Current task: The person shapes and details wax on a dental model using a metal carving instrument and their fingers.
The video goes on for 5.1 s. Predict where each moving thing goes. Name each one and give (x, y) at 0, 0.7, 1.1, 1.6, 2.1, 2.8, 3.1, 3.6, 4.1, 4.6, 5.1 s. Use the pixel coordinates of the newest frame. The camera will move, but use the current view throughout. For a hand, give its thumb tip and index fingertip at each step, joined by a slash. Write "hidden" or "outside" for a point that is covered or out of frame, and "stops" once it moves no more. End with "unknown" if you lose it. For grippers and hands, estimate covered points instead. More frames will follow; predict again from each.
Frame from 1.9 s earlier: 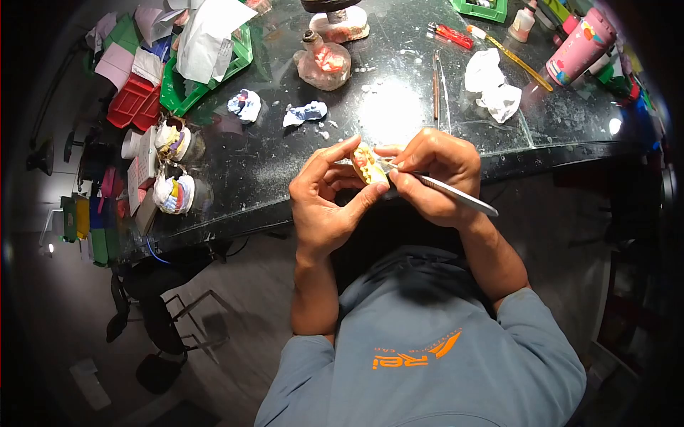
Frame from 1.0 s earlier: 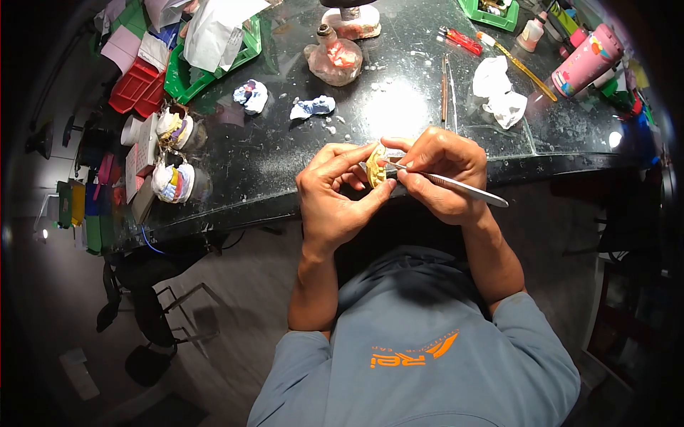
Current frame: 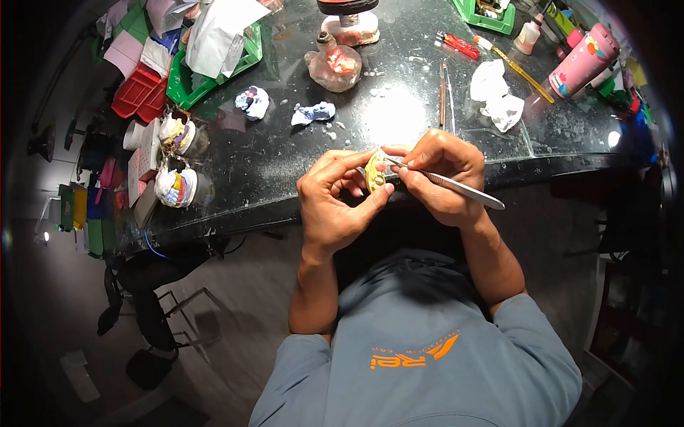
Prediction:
yellow dental model with wax: (376, 172) (368, 158) (347, 164) (345, 156) (342, 149) (347, 154) (343, 155) (336, 155) (333, 147) (329, 150) (334, 159)
metal carving knife: (445, 181) (442, 165) (424, 161) (395, 138) (385, 135) stops
yellow toothbrush: (516, 67) (516, 67) (516, 67) (516, 67) (497, 57) (394, 144) (380, 148) (391, 151) (393, 143) (452, 140) (509, 101)
left hand: (387, 188)/(376, 151) (368, 172)/(364, 138) (346, 177)/(343, 142) (352, 171)/(338, 131) (349, 166)/(337, 128) (361, 171)/(340, 131) (361, 171)/(339, 129) (361, 168)/(332, 135) (349, 163)/(322, 131) (357, 162)/(319, 135) (363, 165)/(324, 144)
right hand: (406, 170)/(412, 171) (402, 148)/(408, 149) (381, 148)/(397, 153) (401, 127)/(393, 116) (496, 61)/(500, 57) (399, 149)/(390, 146) (383, 142)/(383, 146) (394, 148)/(397, 154) (388, 139)/(394, 147) (447, 135)/(444, 145) (510, 100)/(509, 92)

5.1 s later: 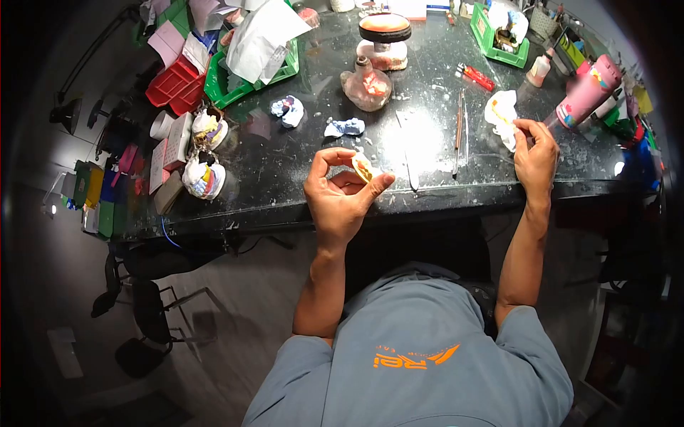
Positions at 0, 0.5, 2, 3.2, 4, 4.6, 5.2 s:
yellow dental model with wax: (363, 169) (366, 176) (369, 183) (373, 188) (376, 194) (390, 180) (403, 166)
yellow toothbrush: (517, 130) (521, 132) (523, 136) (520, 135) (520, 136) (531, 148) (531, 148)
left hand: (388, 177)/(356, 155) (390, 181)/(353, 161) (391, 181)/(350, 174) (394, 183)/(368, 178) (411, 188)/(377, 196) (411, 168)/(379, 181) (404, 172)/(398, 152)
right hand: (519, 129)/(518, 122) (520, 131)/(520, 125) (517, 134)/(517, 129) (515, 135)/(515, 130) (515, 134)/(515, 130) (459, 171)/(462, 154) (417, 184)/(416, 166)

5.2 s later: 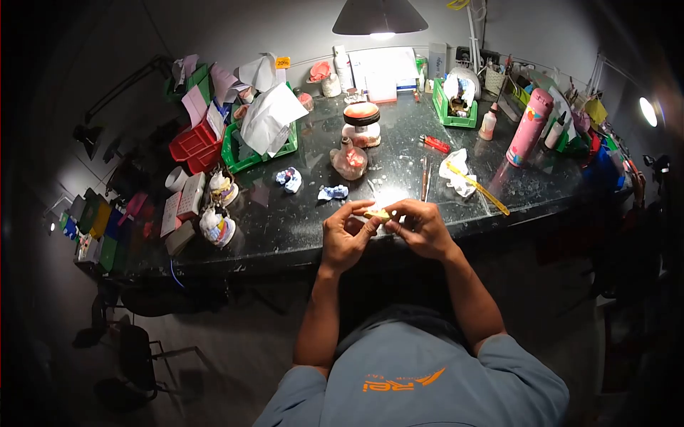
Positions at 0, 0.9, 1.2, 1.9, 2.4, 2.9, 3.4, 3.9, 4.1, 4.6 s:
small whitish lamp cap: hidden hidden hidden hidden hidden (311, 133) (346, 141) stops
left hand: (377, 219)/(372, 206) (380, 223)/(378, 211) (381, 222)/(378, 212) (380, 221)/(374, 210) (323, 165)/(322, 143) (314, 138)/(301, 126) (347, 146)/(336, 133) (328, 187)/(326, 207) (345, 202)/(349, 217) (362, 209)/(357, 219)

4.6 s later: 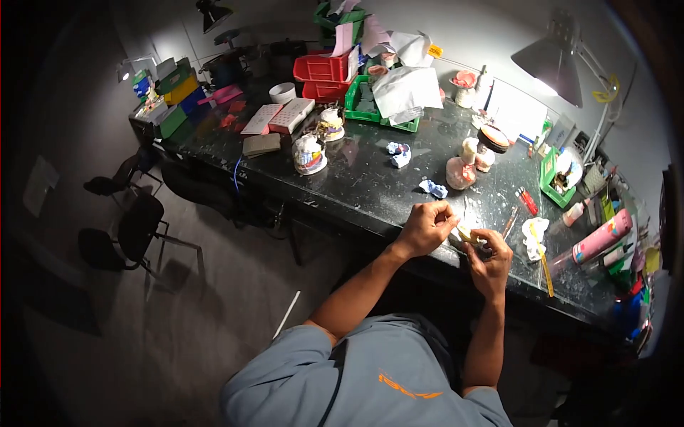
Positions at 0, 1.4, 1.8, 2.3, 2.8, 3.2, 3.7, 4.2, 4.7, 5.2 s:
left hand: (457, 218)/(447, 224) (456, 218)/(451, 224) (458, 228)/(462, 208) (461, 236)/(463, 222) (460, 239)/(463, 222) (461, 242)/(463, 226) (461, 243)/(463, 227) (462, 241)/(460, 227) (460, 244)/(459, 231) (462, 245)/(457, 233)

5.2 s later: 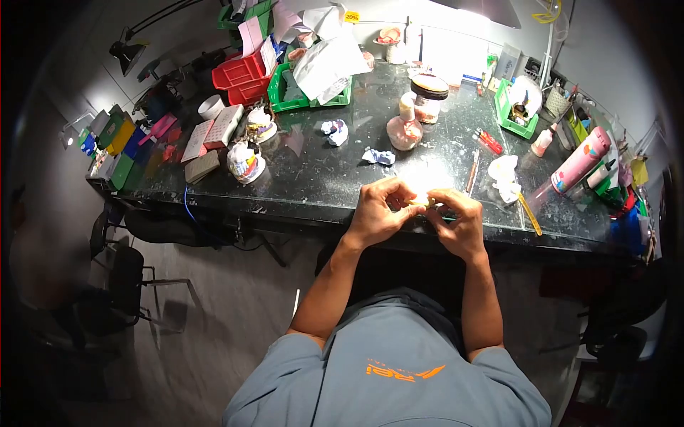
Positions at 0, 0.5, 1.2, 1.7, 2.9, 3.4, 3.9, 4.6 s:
yellow dental model with wax: (421, 201) (420, 200) (421, 201) (419, 200) (419, 198) (412, 191) (395, 180) (401, 185)
metal carving knife: hidden hidden hidden hidden hidden hidden (424, 193) (482, 214)
left hand: (423, 209)/(413, 198) (422, 207)/(414, 195) (421, 207)/(414, 194) (422, 207)/(412, 189) (422, 204)/(413, 190) (412, 196)/(411, 170) (401, 182)/(393, 163) (405, 189)/(406, 171)
right hand: (428, 211)/(429, 194) (426, 211)/(429, 195) (427, 213)/(430, 196) (428, 212)/(430, 196) (428, 211)/(431, 196) (433, 208)/(435, 198) (436, 190)/(425, 183) (461, 187)/(458, 180)

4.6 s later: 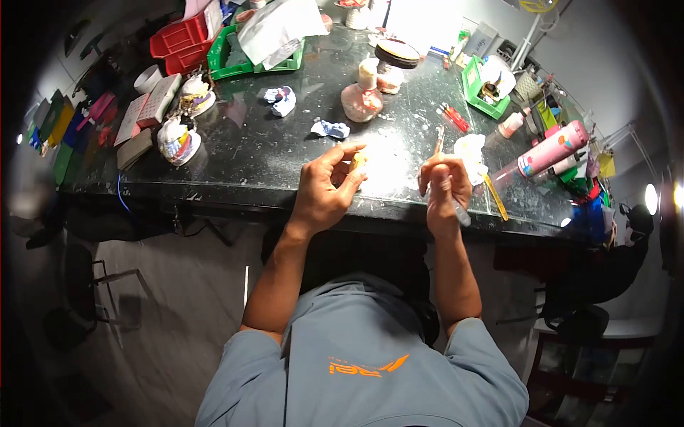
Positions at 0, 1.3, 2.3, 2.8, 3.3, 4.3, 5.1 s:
yellow dental model with wax: (357, 163) (340, 163) (324, 96) (319, 94) (315, 94) (320, 112) (338, 113)
metal carving knife: (454, 203) (438, 171) hidden hidden (418, 78) (438, 93) (432, 72)
small whitish lamp cap: (368, 70) (368, 70) (368, 70) (368, 70) (368, 70) (425, 67) (415, 59)
wax-stained glass alcohol lamp: (362, 101) (362, 101) (362, 101) (362, 101) (362, 101) (415, 86) (403, 75)
jar with black wax-filled lid: (392, 66) (392, 66) (390, 63) (378, 53) (375, 48) stops
left hand: (362, 169)/(364, 147) (366, 174)/(354, 165) (351, 121)/(346, 88) (347, 116)/(339, 85) (337, 115)/(331, 84) (331, 128)/(329, 114) (349, 122)/(343, 102)
right hand: (431, 170)/(427, 161) (435, 155)/(415, 170) (381, 85)/(391, 62) (373, 75)/(383, 54) (392, 76)/(409, 74) (402, 98)/(428, 93) (437, 83)/(424, 82)

